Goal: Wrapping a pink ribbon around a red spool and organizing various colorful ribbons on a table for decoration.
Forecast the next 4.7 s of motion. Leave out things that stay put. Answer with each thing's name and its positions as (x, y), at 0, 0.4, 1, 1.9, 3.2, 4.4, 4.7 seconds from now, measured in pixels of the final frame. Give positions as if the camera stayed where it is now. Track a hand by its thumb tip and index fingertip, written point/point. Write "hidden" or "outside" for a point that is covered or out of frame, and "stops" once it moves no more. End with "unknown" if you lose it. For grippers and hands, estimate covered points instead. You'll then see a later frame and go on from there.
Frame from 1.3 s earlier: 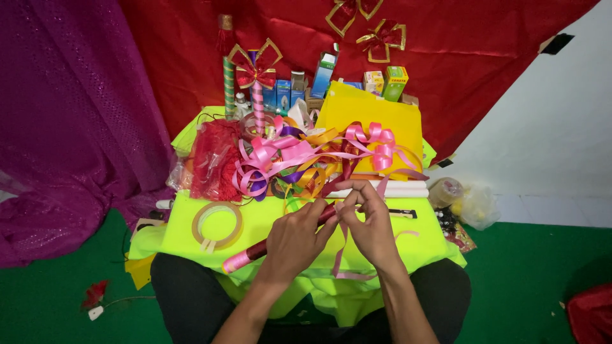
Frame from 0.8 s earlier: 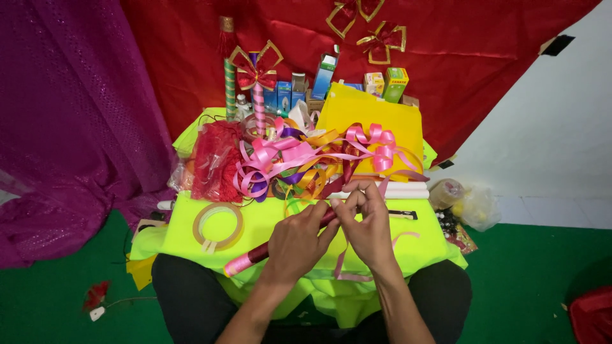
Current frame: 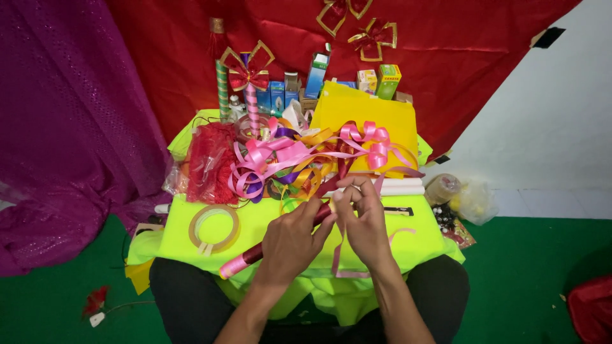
dark red tube with pink end: (278, 240) (279, 242) (304, 225) (302, 262) (308, 250) (308, 272) (308, 272)
pink ribbon strip: (338, 258) (338, 262) (342, 264) (352, 256) (349, 255) (351, 250) (347, 240)
left hand: (334, 217)/(319, 214) (333, 220)/(322, 221) (322, 215)/(321, 228) (315, 213)/(332, 228) (332, 245)/(318, 213) (309, 244)/(322, 225) (309, 242)/(326, 231)
right hand: (335, 195)/(336, 184) (326, 202)/(339, 188) (331, 227)/(331, 223) (335, 225)/(338, 227) (327, 232)/(336, 233) (332, 241)/(331, 241) (324, 238)/(327, 239)

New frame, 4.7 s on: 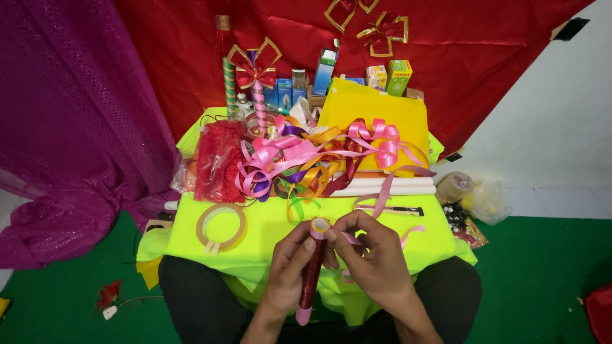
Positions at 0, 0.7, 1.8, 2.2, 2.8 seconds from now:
dark red tube with pink end: (312, 271) (311, 276) (309, 289) (315, 275) (310, 287)
pink ribbon strip: (352, 240) (329, 231) (324, 246) (343, 241) (324, 237)
left hand: (313, 241)/(331, 230) (321, 244)/(324, 223) (302, 245)/(317, 237) (301, 236)/(324, 231) (322, 256)/(317, 228)
right hand: (328, 238)/(331, 238) (337, 235)/(337, 236) (334, 250)/(333, 252) (322, 242)/(325, 243) (333, 237)/(330, 240)

